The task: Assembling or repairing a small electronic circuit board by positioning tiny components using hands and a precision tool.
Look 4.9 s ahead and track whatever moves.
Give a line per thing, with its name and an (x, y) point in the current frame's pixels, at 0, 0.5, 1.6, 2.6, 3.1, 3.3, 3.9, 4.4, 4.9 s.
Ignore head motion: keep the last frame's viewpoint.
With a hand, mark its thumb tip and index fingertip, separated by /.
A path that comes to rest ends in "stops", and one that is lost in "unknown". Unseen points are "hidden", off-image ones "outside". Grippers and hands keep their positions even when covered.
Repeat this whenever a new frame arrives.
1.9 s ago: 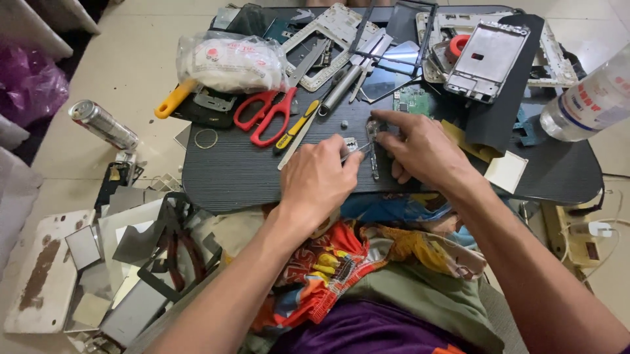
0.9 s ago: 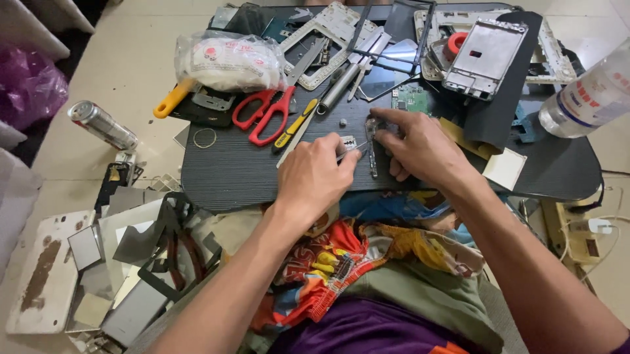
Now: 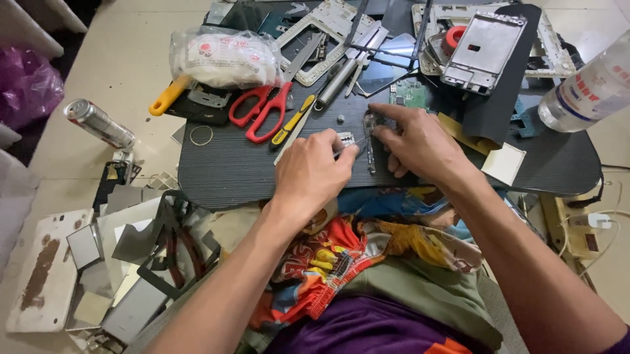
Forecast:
curved metal tweezers: (340, 152) (345, 150) (351, 149) stops

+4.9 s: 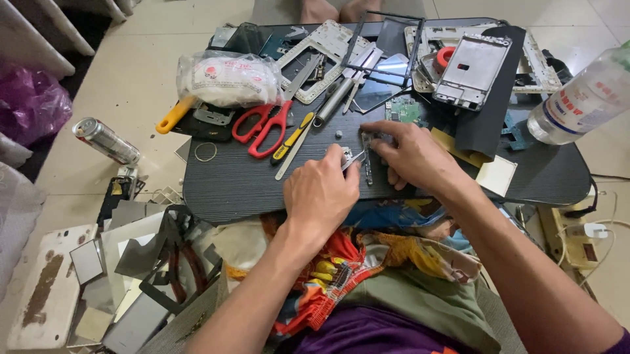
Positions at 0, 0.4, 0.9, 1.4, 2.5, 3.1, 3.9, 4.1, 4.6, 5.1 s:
curved metal tweezers: (349, 161) (349, 162) (349, 161) (349, 161) (335, 146) (347, 133) (351, 145) hidden hidden hidden
left hand: (357, 169)/(342, 174) (355, 168)/(342, 172) (355, 168)/(344, 174) (355, 166)/(345, 173) (339, 150)/(337, 145) (351, 132)/(342, 130) (357, 140)/(345, 144) stops
right hand: (374, 143)/(360, 129) (374, 144)/(361, 128) (375, 144)/(361, 129) (374, 142)/(361, 127) (372, 143)/(366, 125) (348, 172)/(360, 116) (346, 178)/(360, 130) (347, 168)/(359, 130) (355, 160)/(358, 129) (354, 161)/(358, 130)

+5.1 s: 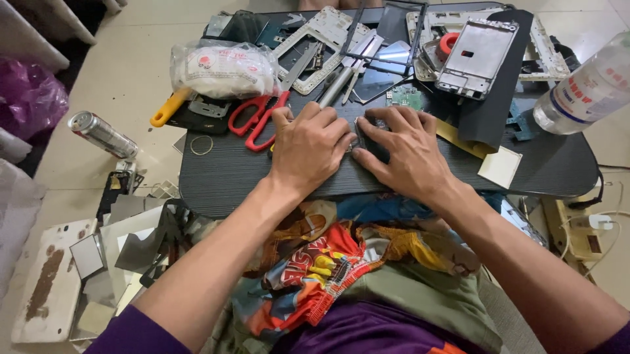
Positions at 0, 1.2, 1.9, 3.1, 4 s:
left hand: (354, 129)/(342, 134) (352, 131)/(342, 133) (349, 132)/(339, 133) (350, 131)/(338, 134) (344, 138)/(333, 136)
right hand: (353, 153)/(357, 120) (361, 166)/(356, 122) (351, 159)/(354, 120) (351, 157)/(355, 120) (361, 153)/(366, 119)

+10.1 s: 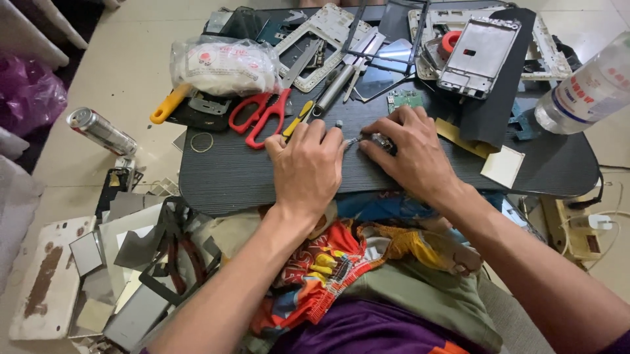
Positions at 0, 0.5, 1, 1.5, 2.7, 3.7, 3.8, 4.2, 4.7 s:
small L-shaped circuit board: (378, 141) (378, 140) (378, 139) (377, 139) (361, 130) (356, 134) stops
curved metal tweezers: (348, 143) (348, 143) (349, 142) (350, 142) (319, 118) (340, 141) (340, 141) (335, 143) (340, 145)
left hand: (343, 141)/(335, 144) (344, 143)/(335, 146) (342, 140)/(336, 145) (343, 141)/(338, 147) (326, 122)/(317, 116) (340, 139)/(330, 140) stops
right hand: (364, 146)/(367, 134) (363, 144)/(367, 133) (363, 145)/(367, 133) (364, 145)/(366, 134) (368, 137)/(369, 124) (347, 159)/(360, 121) stops

